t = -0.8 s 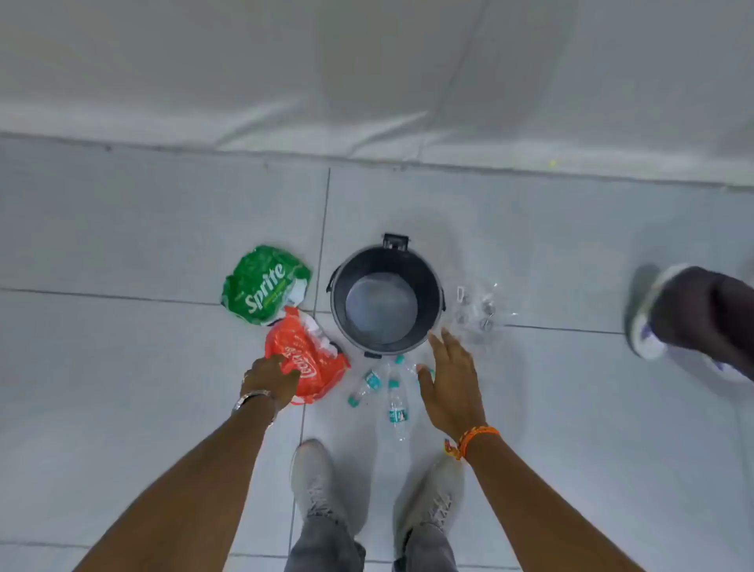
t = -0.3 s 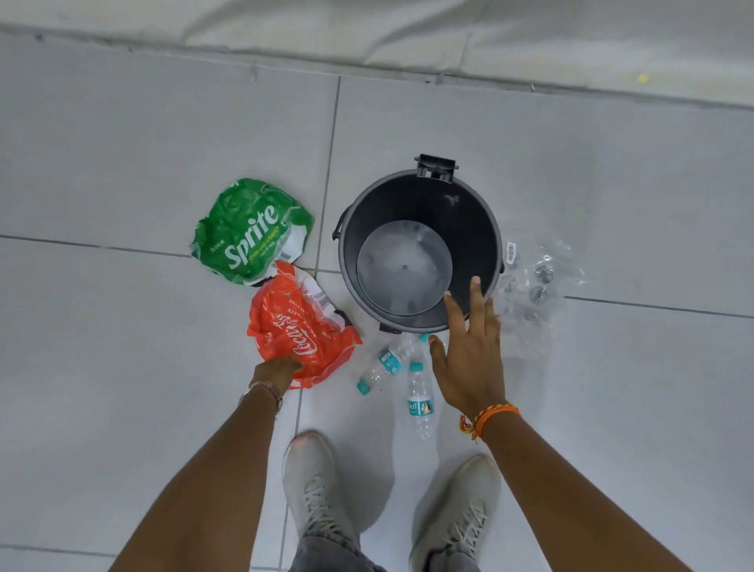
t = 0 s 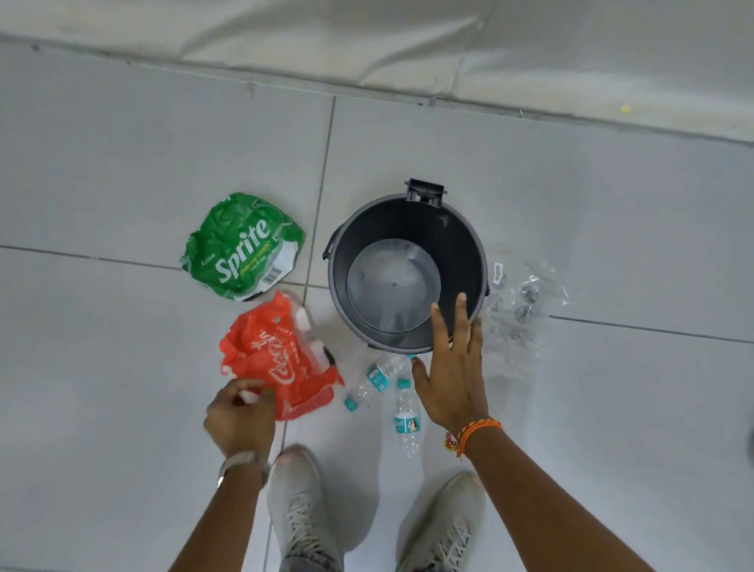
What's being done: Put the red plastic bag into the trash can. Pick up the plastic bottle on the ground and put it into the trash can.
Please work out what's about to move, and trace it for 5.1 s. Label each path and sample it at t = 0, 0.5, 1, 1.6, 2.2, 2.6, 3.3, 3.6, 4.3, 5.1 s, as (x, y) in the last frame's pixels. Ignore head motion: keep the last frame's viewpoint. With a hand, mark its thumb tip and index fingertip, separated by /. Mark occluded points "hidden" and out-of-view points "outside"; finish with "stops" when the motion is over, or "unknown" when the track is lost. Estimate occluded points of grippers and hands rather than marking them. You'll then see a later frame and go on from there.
red Coca-Cola plastic bag: (280, 357) (400, 259) (413, 291) (371, 307) stops
small clear bottle with teal label: (406, 419) (406, 419) (406, 410) (482, 369) (381, 252) stops
small clear bottle with teal label: (435, 376) (435, 376) (435, 376) (435, 376) (430, 362) (427, 359) (395, 275) (415, 275) (415, 275) hidden
clear plastic bag: (522, 307) (522, 307) (522, 307) (522, 307) (522, 307) (522, 307) (522, 307) (522, 307) (569, 263) (389, 278)
left hand: (270, 393)/(267, 385) (356, 299)/(360, 281) (359, 270)/(359, 264) (340, 266)/(351, 246) (335, 265)/(349, 234) (334, 265)/(350, 233) (330, 269)/(350, 235) (330, 268)/(350, 236) (328, 267)/(350, 236) (335, 260)/(339, 227)
right hand: (409, 353)/(435, 305) (458, 386)/(478, 351) (398, 442)/(393, 417) (449, 395)/(470, 368) (428, 383)/(443, 360) (423, 380)/(439, 358) (478, 268)/(493, 261) (469, 339)/(504, 290) (563, 284)/(577, 297) (408, 264)/(404, 249)

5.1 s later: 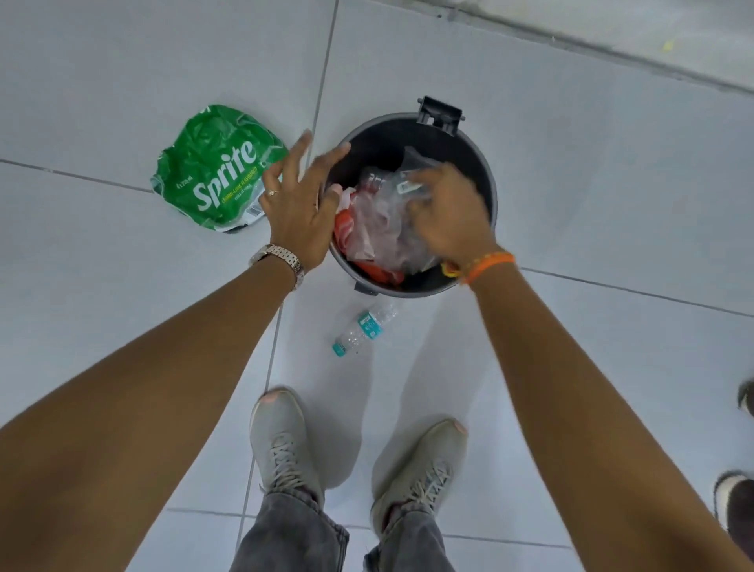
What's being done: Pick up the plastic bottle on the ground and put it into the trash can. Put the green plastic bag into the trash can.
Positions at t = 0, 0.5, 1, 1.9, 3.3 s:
green Sprite plastic bag: (219, 169) (219, 169) (219, 169) (219, 169) (401, 201)
small clear bottle with teal label: (366, 327) (366, 327) (319, 325) (408, 192) hidden
left hand: (332, 189)/(339, 150) (362, 369)/(367, 350) (321, 352)/(295, 358) (253, 262)/(245, 262) (388, 264)/(403, 166)
right hand: (415, 201)/(411, 184) (468, 194)/(482, 177) (465, 196)/(479, 183) (493, 207)/(489, 188) (407, 267)/(428, 161)

